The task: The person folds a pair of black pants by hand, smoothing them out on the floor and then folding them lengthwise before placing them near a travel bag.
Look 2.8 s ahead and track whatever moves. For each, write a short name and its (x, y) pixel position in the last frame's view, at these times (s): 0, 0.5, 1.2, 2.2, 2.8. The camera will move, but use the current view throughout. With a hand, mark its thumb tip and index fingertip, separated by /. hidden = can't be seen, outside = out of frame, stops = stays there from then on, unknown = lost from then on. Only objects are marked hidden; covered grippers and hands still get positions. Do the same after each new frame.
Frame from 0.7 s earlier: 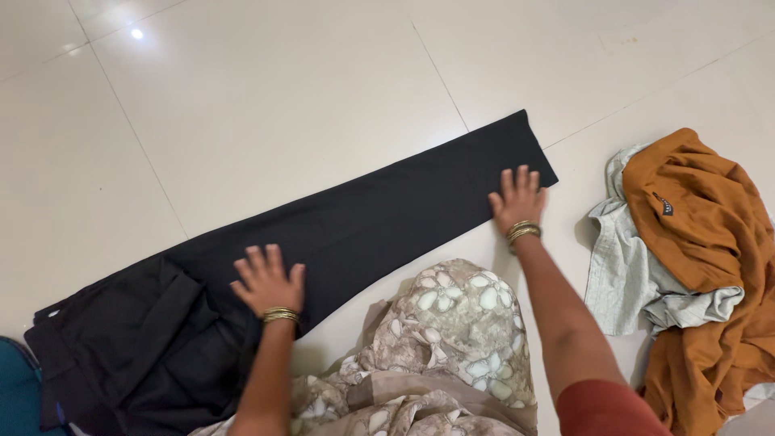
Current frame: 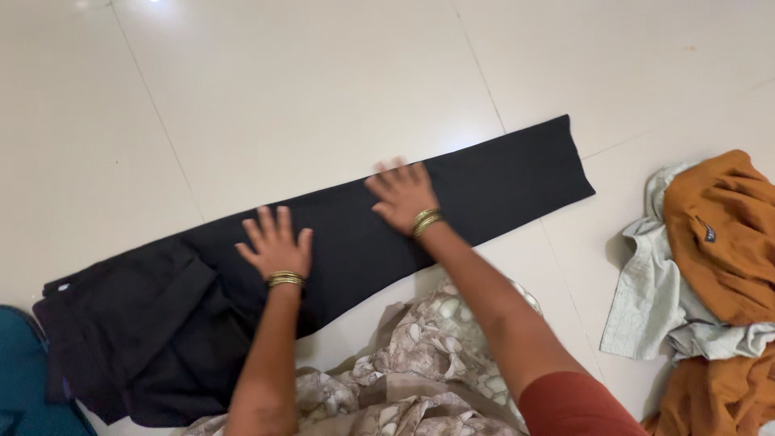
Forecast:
black pants: (317, 254) (344, 255) (330, 264) (276, 265) (293, 255)
left hand: (308, 233)/(283, 210) (213, 266)/(170, 268) (255, 264)/(225, 246) (164, 265)/(119, 259) (341, 239)/(319, 213)
right hand: (377, 210)/(374, 182) (523, 174)/(557, 161) (372, 216)/(388, 186) (449, 163)/(457, 136) (374, 217)/(376, 186)

